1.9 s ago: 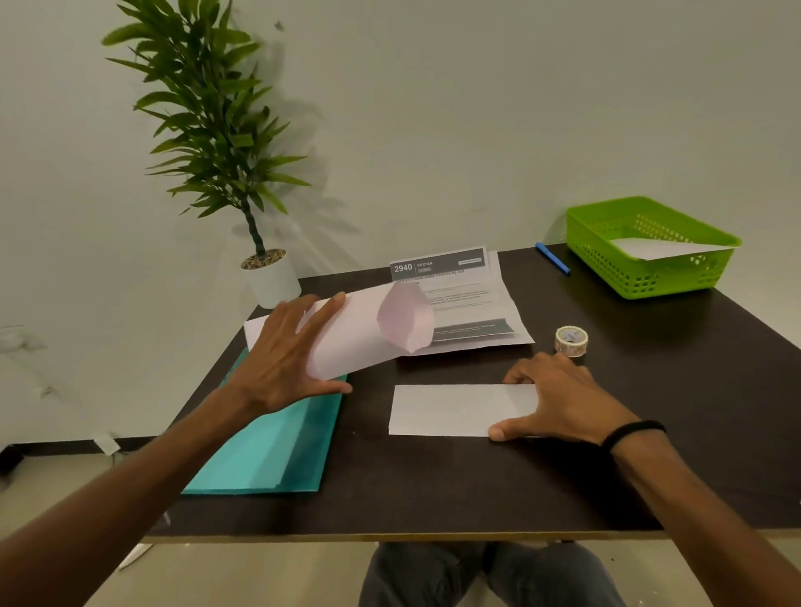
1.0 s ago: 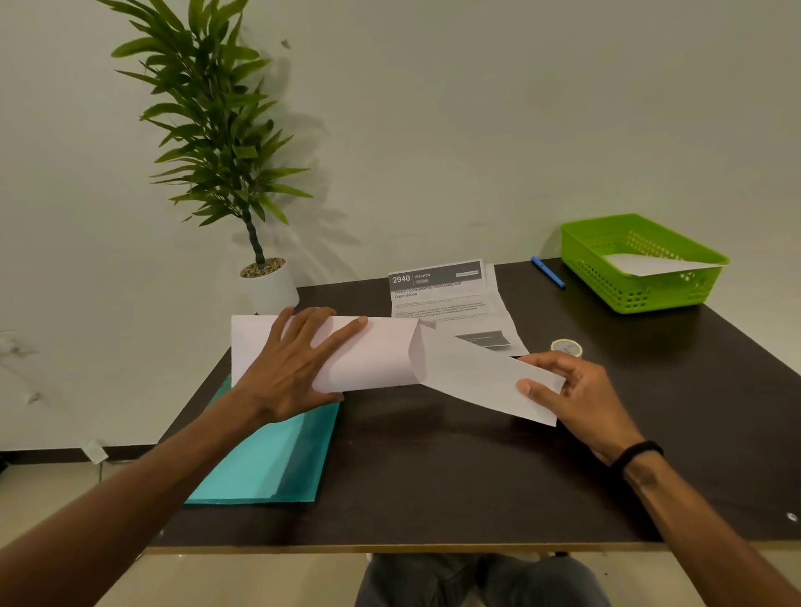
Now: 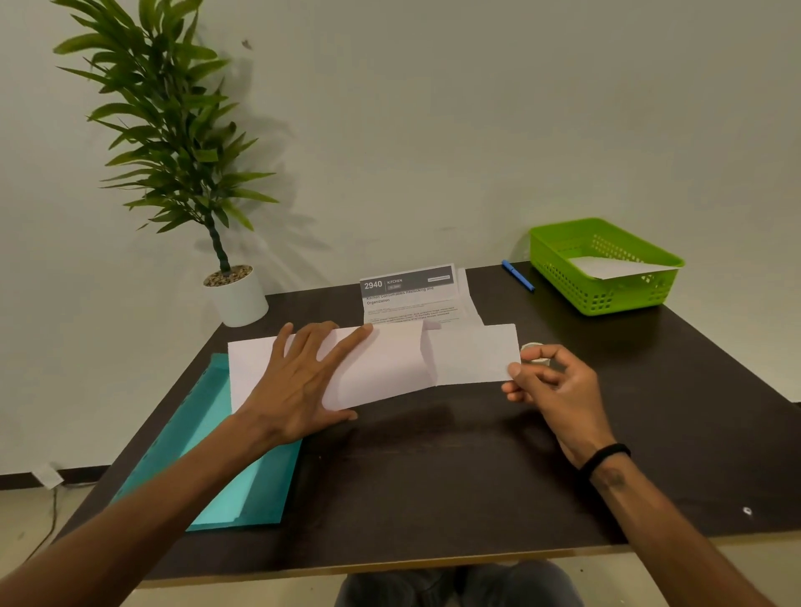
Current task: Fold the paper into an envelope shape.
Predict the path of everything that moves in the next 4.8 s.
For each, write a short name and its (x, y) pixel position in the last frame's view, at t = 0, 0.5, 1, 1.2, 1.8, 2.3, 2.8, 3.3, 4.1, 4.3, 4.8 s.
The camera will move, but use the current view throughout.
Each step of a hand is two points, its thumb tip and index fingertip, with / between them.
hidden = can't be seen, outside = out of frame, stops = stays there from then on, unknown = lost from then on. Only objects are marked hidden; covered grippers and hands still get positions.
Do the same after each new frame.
pale pink envelope: (333, 367) (373, 373) (408, 377) (420, 385) (424, 408) (456, 412) (462, 428) stops
folded white paper: (457, 355) (484, 361) hidden hidden hidden hidden hidden hidden hidden hidden hidden
left hand: (364, 413)/(361, 323) (409, 420)/(403, 324) (447, 422)/(435, 322) (460, 425)/(449, 326) (460, 379)/(393, 300) (402, 326)/(400, 315) (408, 337)/(418, 333) (403, 334)/(418, 333) (408, 333)/(404, 310) (398, 336)/(399, 311) (418, 335)/(408, 311)
right hand: (512, 369)/(522, 359) (500, 376)/(505, 365) (520, 346)/(511, 332) (517, 355)/(515, 322) (450, 333)/(469, 305) (433, 336)/(439, 315) (438, 342)/(436, 333) (454, 332)/(443, 329) (448, 333)/(451, 315) (463, 331)/(455, 311) (442, 328)/(448, 317)

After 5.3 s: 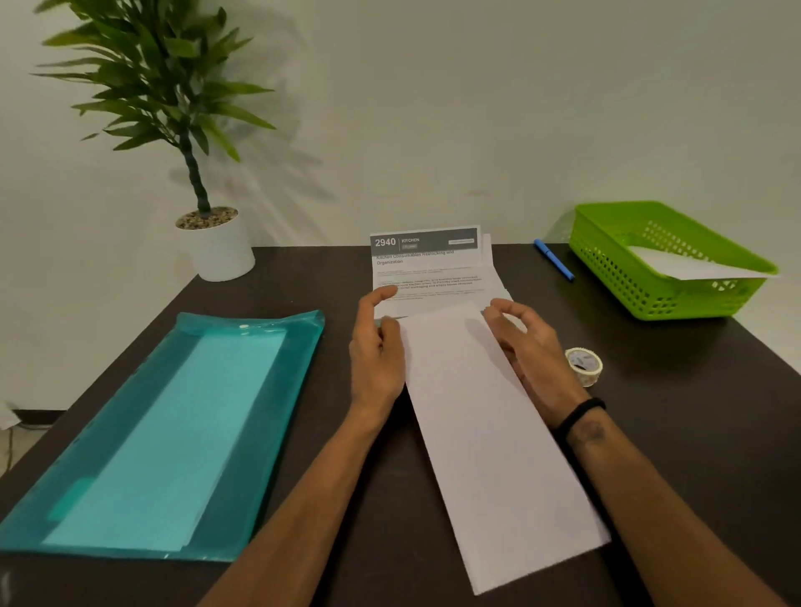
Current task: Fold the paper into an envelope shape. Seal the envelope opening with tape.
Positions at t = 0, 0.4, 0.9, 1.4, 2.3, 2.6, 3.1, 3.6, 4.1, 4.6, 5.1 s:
pale pink envelope: (486, 432) (463, 438) (426, 384) (443, 434) stops
roll of stamp tape: (582, 365) (582, 365) (582, 365) (582, 365) (578, 359) (522, 302) (484, 315) (487, 317) (491, 326) (478, 325) (479, 325)
left hand: (385, 321)/(393, 290) (314, 368)/(301, 341) (282, 386)/(283, 355) (455, 428)/(446, 390) (472, 425)/(448, 377) (488, 314)/(481, 296) (476, 316)/(475, 306) (481, 322)/(485, 307) (486, 325)/(490, 314) (491, 323)/(486, 314) (478, 328)/(479, 317)
right hand: (483, 313)/(487, 303) (491, 449)/(476, 407) (499, 366)/(472, 354) (462, 491)/(459, 438) (554, 364)/(594, 325) (506, 317)/(536, 278) (480, 334)/(490, 302) (496, 317)/(498, 309) (504, 317)/(504, 316) (500, 319)/(498, 323) (498, 324)/(499, 325)

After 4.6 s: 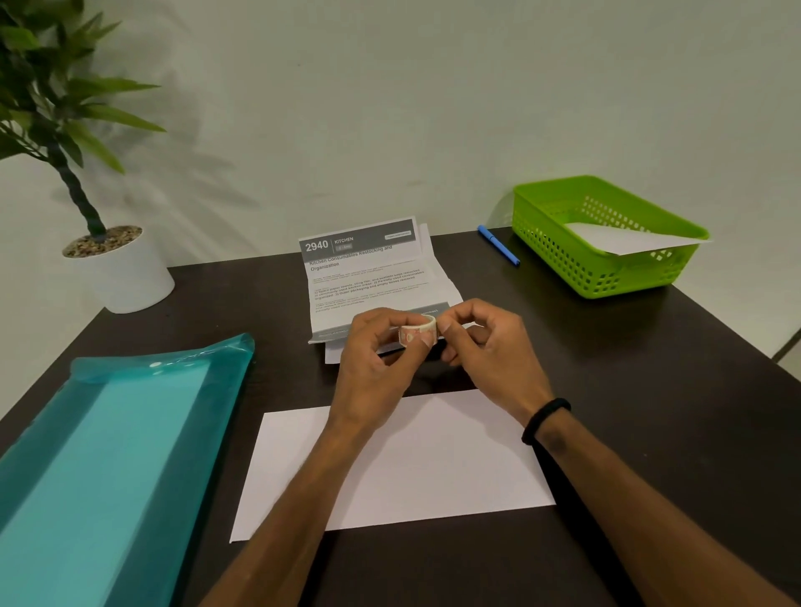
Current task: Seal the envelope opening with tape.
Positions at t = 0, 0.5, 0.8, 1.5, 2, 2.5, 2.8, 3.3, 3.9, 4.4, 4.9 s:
roll of stamp tape: (418, 332) (419, 331) (423, 331) (410, 335) (398, 331) (276, 315) (274, 329) (286, 334) stops
small orange stamp sticker: hidden hidden hidden (437, 324) (445, 320) (447, 316) (449, 316) (442, 311) (441, 323) (431, 334) (431, 341)
left hand: (431, 327)/(426, 318) (419, 333)/(419, 321) (424, 328)/(418, 325) (420, 332)/(412, 312) (406, 325)/(401, 305) (295, 308)/(261, 284) (285, 332)/(261, 298) (299, 340)/(278, 307) (278, 329)/(272, 288) (431, 332)/(422, 306) (415, 334)/(416, 304)
right hand: (442, 321)/(441, 325) (440, 326)/(443, 326) (445, 319)/(446, 324) (449, 317)/(447, 321) (456, 313)/(453, 319) (458, 312)/(452, 315) (458, 311)/(454, 314) (456, 316)/(453, 319) (444, 315)/(452, 322) (429, 337)/(442, 323) (441, 328)/(441, 320)

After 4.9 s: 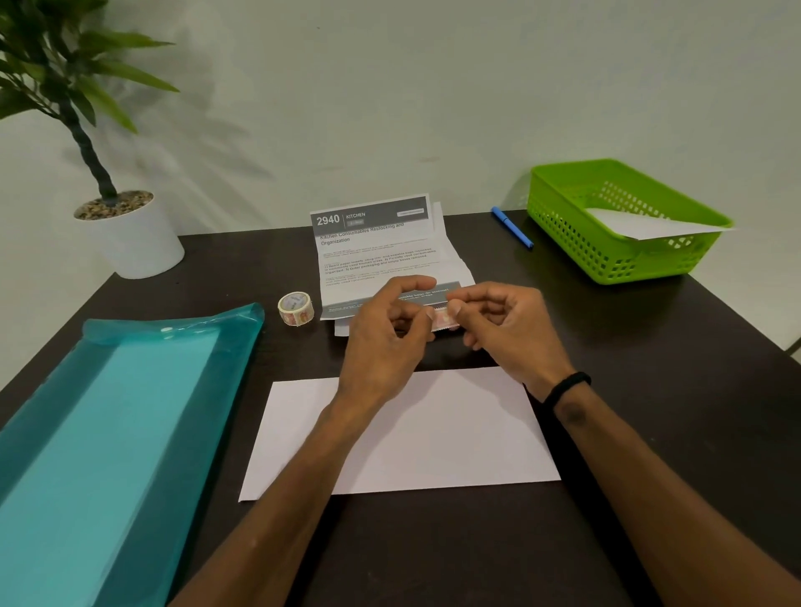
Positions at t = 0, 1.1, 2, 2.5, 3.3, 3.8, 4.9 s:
small orange stamp sticker: (443, 318) (453, 319) (511, 372) (515, 380) (512, 383) stops
left hand: (427, 310)/(429, 280) (447, 308)/(432, 289) (502, 370)/(510, 351) (493, 378)/(517, 370) (491, 393)/(516, 384) stops
right hand: (453, 305)/(453, 298) (457, 320)/(460, 297) (513, 364)/(511, 344) (514, 372)/(510, 349) (510, 377)/(504, 352) (502, 378)/(502, 351) (519, 371)/(496, 345)

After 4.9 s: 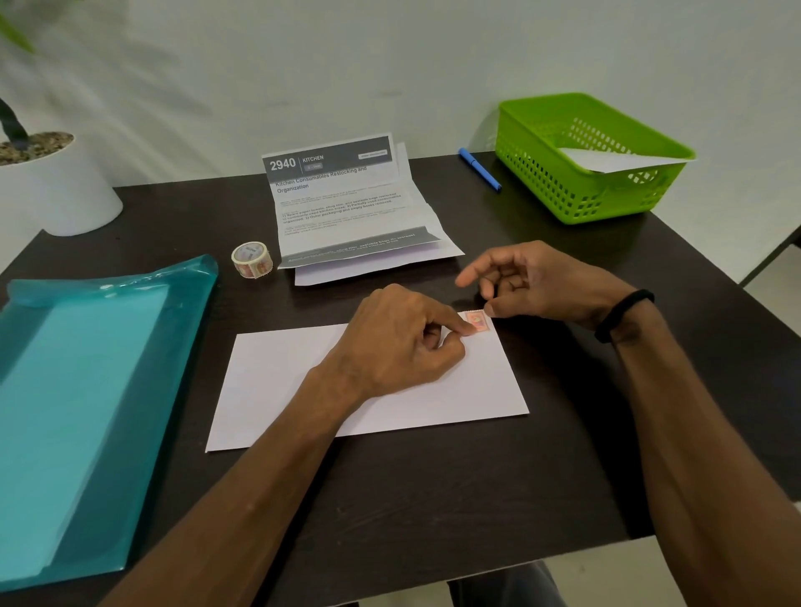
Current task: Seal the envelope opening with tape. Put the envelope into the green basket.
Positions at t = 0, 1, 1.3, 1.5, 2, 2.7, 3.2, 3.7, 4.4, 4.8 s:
pale pink envelope: (365, 375) (365, 375) (366, 373) (365, 376) (355, 404) (463, 323) (676, 60) (761, 16) (645, 103) (649, 135)
small orange stamp sticker: (474, 322) (474, 319) (474, 319) (474, 319) (440, 315) (421, 44) outside outside hidden hidden
left hand: (457, 331)/(477, 325) (415, 371)/(404, 286) (361, 405)/(366, 306) (364, 407)/(366, 308) (351, 393)/(336, 346) (408, 290)/(381, 270) (619, 196)/(561, 126) (688, 222)/(647, 127) (642, 131)/(644, 126) (611, 146)/(622, 144)
right hand: (486, 312)/(462, 286) (476, 276)/(478, 274) (484, 267)/(489, 268) (506, 276)/(510, 281) (538, 349)/(544, 348) (507, 465)/(513, 430) (714, 264)/(704, 250) outside/(798, 161) (721, 128)/(718, 120) (691, 152)/(704, 146)

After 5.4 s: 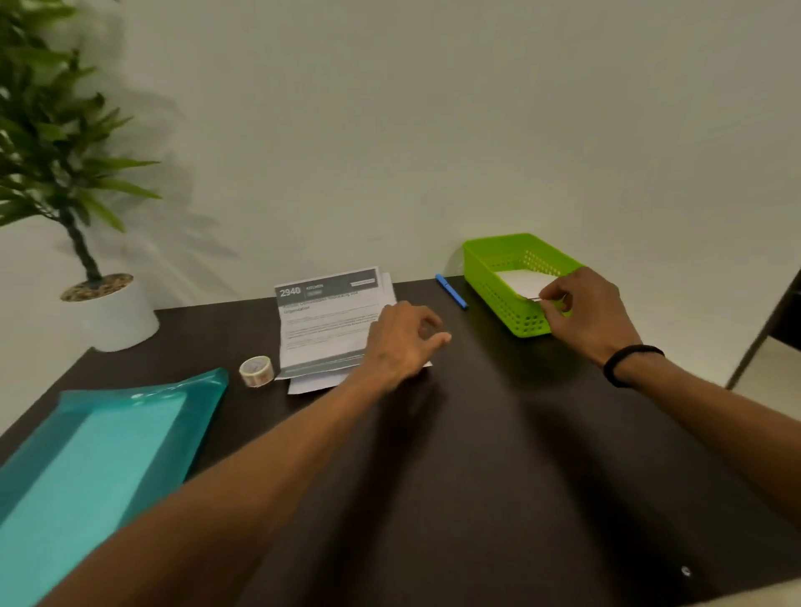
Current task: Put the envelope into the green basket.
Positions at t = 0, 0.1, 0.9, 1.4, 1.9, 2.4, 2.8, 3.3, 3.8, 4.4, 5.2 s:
printed sheet headed 2940: (333, 323) (333, 323) (364, 350) (386, 438) (389, 422) (392, 434) (389, 435) (399, 421) (397, 397) (386, 386) (388, 361)
left hand: (450, 334)/(439, 325) (413, 347)/(397, 330) (359, 384)/(365, 369) (312, 474)/(317, 462) (320, 367)/(322, 358) (319, 380)/(322, 358) (322, 381)/(330, 371) (331, 377)/(334, 363) (324, 376)/(327, 358) (310, 373)/(318, 362) (319, 370)/(324, 363)
right hand: (546, 307)/(543, 303) (509, 314)/(507, 312) (439, 330)/(426, 372) (434, 403)/(431, 390) (427, 369)/(420, 356) (439, 365)/(421, 358) (411, 383)/(416, 344) (423, 370)/(434, 332) (427, 374)/(423, 355) (445, 337)/(430, 332) (435, 363)/(437, 340)

